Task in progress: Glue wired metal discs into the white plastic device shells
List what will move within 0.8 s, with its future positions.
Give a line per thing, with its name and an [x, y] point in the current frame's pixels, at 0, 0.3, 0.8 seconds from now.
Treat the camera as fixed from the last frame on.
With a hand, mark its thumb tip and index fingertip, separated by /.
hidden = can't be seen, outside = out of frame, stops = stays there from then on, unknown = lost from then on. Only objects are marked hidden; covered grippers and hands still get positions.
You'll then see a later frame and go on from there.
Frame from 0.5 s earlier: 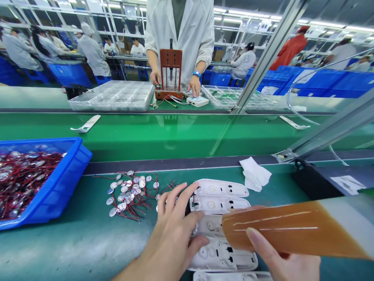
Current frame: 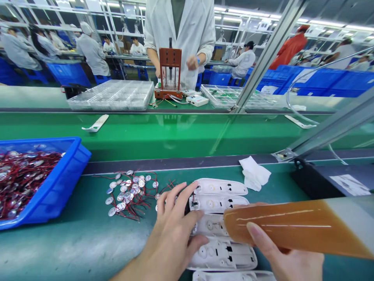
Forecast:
right hand: [251, 218]/[261, 220] [244, 217]/[254, 207] unknown

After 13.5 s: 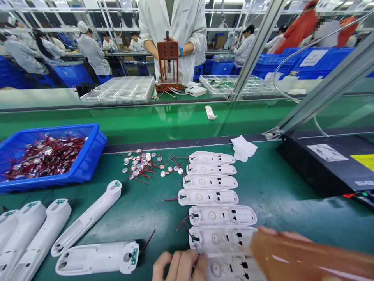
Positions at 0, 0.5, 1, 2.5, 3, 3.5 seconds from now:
amber glue tube: hidden [308, 184] [293, 178] stops

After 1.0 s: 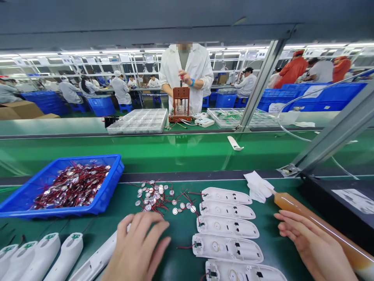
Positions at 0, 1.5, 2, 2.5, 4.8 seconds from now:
wired metal disc: hidden hidden hidden [236, 211] [218, 208]
right hand: [285, 221]/[282, 212] [190, 228]/[184, 224] unknown

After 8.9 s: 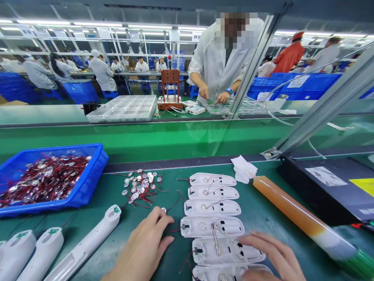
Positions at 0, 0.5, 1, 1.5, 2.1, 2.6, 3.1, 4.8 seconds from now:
wired metal disc: [164, 211] [164, 211] [163, 211] [162, 212] [183, 222] [212, 237] hidden [202, 227]
wired metal disc: hidden hidden hidden hidden hidden [161, 213] hidden [217, 252]
left hand: [165, 230]/[173, 223] [163, 222]/[168, 225] [157, 213]/[162, 212] [162, 209]/[167, 208] [174, 210]/[180, 207] [215, 235]/[210, 238] [176, 219]/[183, 212] [183, 247]/[192, 234]

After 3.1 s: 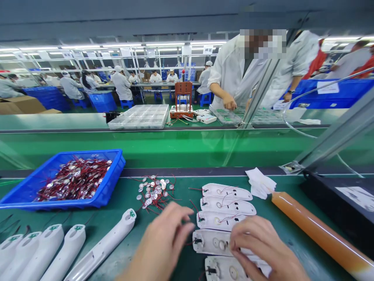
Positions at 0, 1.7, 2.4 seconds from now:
left hand: [189, 229]/[196, 223] [198, 260]/[207, 248] [156, 204]/[158, 202]
right hand: [232, 244]/[231, 244] [242, 273]/[247, 264] [242, 268]/[237, 274]

